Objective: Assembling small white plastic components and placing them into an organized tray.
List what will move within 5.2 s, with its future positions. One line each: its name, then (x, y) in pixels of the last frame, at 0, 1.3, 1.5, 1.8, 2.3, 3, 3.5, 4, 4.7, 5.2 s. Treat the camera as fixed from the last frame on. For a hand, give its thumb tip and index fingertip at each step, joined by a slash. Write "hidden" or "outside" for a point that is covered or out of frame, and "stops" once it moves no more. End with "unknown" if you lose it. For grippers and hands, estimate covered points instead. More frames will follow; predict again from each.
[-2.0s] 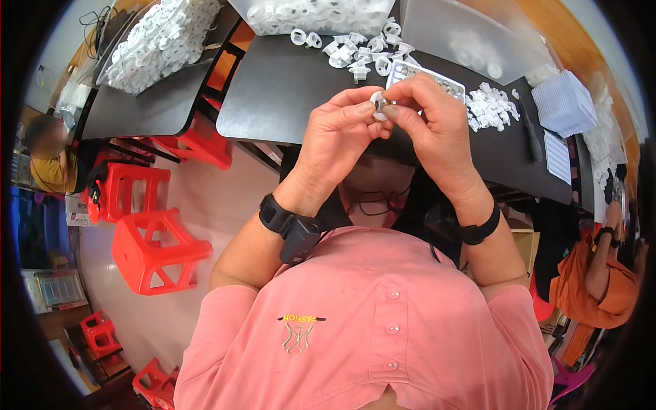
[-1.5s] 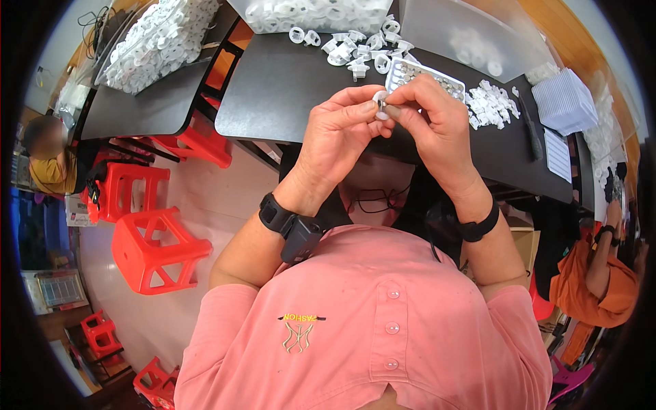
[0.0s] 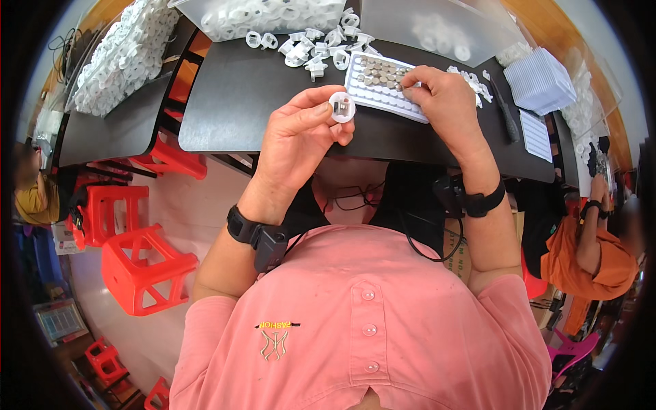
silver button battery: (403, 87) (342, 103) (344, 104) (343, 105) (340, 102) hidden hidden hidden hidden hidden
left hand: (324, 102)/(342, 90) (329, 98)/(345, 90) (331, 99)/(347, 92) (330, 100)/(346, 93) (327, 95)/(345, 89) (321, 96)/(340, 91) (332, 111)/(338, 83) (347, 118)/(349, 89) (356, 119)/(353, 91) (359, 122)/(355, 97)
right hand: (410, 89)/(409, 87) (352, 103)/(353, 100) (356, 102)/(359, 101) (354, 103)/(359, 105) (347, 103)/(352, 100) (348, 102)/(353, 98) (356, 106)/(360, 105) (356, 107)/(363, 112) (364, 108)/(366, 106) (362, 113)/(367, 112)

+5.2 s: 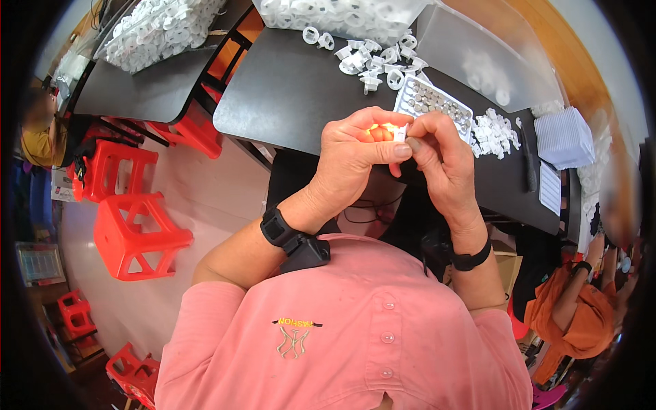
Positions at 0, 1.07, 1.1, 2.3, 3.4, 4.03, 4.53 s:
small white plastic cover: hidden (504, 168) (504, 168) (501, 160) (484, 172) (478, 188) (437, 148)
left hand: (409, 147)/(408, 121) (385, 145)/(399, 120) (385, 145)/(399, 120) (383, 145)/(397, 118) (383, 145)/(397, 117) (375, 135)/(393, 110) (373, 121)/(392, 113)
right hand: (412, 138)/(418, 139) (509, 182)/(509, 174) (510, 184)/(511, 176) (501, 163)/(505, 159) (506, 183)/(510, 178) (479, 206)/(486, 197) (449, 155)/(451, 152)

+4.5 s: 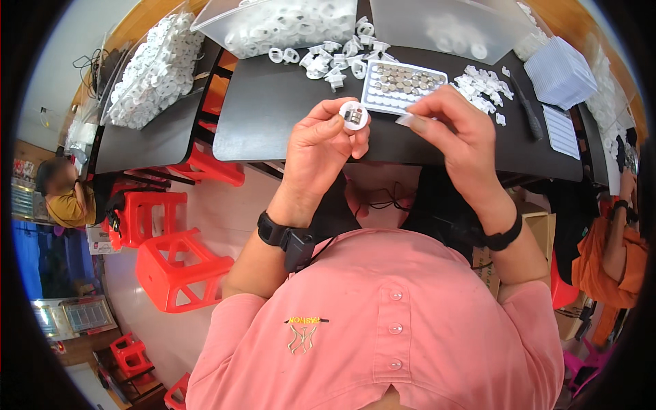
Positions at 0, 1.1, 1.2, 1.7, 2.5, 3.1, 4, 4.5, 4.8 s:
white plastic LED ring: (354, 116) (358, 115) (358, 115) (444, 13) hidden hidden hidden hidden hidden
white plastic LED ring: (335, 79) (335, 79) (335, 79) (335, 79) (332, 78) (340, 78) (383, 116) (382, 125) (385, 125)
small white plastic cover: (405, 120) (359, 112) (360, 112) hidden hidden hidden hidden hidden hidden
left hand: (335, 114)/(353, 101) (339, 111)/(353, 102) (340, 111)/(353, 102) (348, 112)/(357, 100) (348, 88)/(333, 75) (352, 82)/(342, 75) (386, 138)/(383, 102) (382, 139)/(379, 108) (385, 141)/(387, 119)
right hand: (419, 123)/(421, 120) (361, 110)/(364, 105) (361, 109)/(364, 103) (460, 16)/outside (464, 68)/(462, 62) (409, 150)/(407, 142) (398, 102)/(388, 90) (390, 126)/(386, 110) (395, 124)/(396, 105)

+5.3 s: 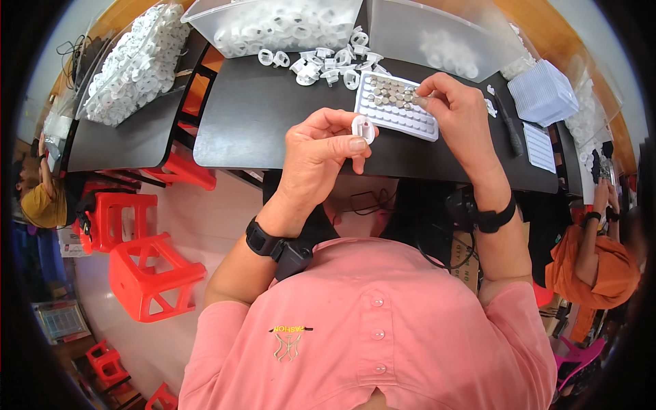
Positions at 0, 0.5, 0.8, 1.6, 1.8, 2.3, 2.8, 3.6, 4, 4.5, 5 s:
white plastic LED ring: (363, 129) (365, 131) (365, 130) (335, 106) (335, 106) (341, 108) (346, 113) (347, 113) (351, 119) (353, 122) (354, 124)
silver button battery: hidden (404, 104) (407, 105) (307, 175) (308, 174) (313, 172) (314, 174) (317, 177) (333, 154) (354, 125) (355, 130)
left hand: (356, 138)/(358, 120) (359, 133)/(367, 114) (354, 128)/(366, 112) (319, 103)/(331, 89) (320, 105)/(329, 90) (329, 107)/(334, 93) (333, 112)/(337, 97) (332, 109)/(337, 97) (338, 114)/(341, 99) (341, 121)/(349, 109) (341, 120)/(350, 110)
right hand: (428, 100)/(426, 93) (416, 104)/(410, 101) (414, 108)/(413, 103) (319, 174)/(320, 169) (314, 184)/(316, 174) (330, 174)/(324, 167) (326, 185)/(331, 184) (333, 180)/(327, 175) (363, 153)/(364, 145) (365, 131)/(366, 128) (360, 135)/(364, 135)

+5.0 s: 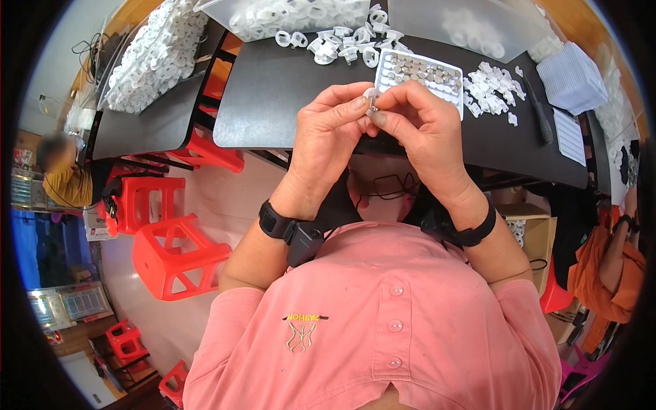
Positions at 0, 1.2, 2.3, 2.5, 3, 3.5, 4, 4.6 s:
right hand: (378, 113)/(383, 112) (392, 123)/(391, 114) (398, 108)/(394, 105) (396, 109)/(391, 106) (389, 112)/(393, 114) (383, 112)/(388, 115) (383, 108)/(386, 109) (390, 117)/(385, 112)

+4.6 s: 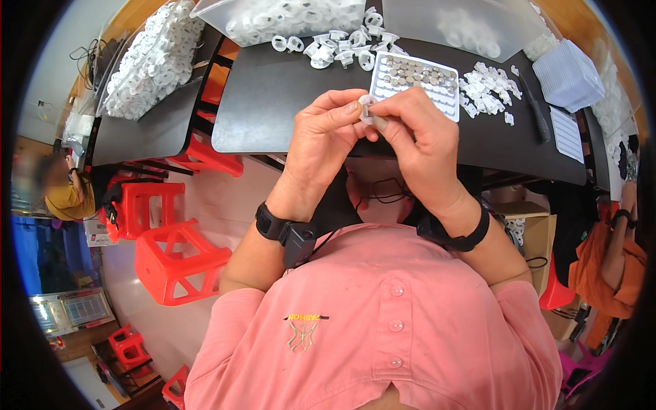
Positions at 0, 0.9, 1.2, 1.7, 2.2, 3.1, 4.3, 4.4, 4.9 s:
silver button battery: hidden (449, 88) (449, 81) (370, 100) (365, 101) hidden hidden hidden hidden
right hand: (385, 119)/(380, 114) (454, 95)/(453, 87) (457, 84)/(456, 80) (385, 104)/(382, 98) (373, 102)/(377, 101) (364, 99)/(371, 100) (405, 127)/(408, 121) (409, 128)/(410, 121) (405, 133)/(408, 127)

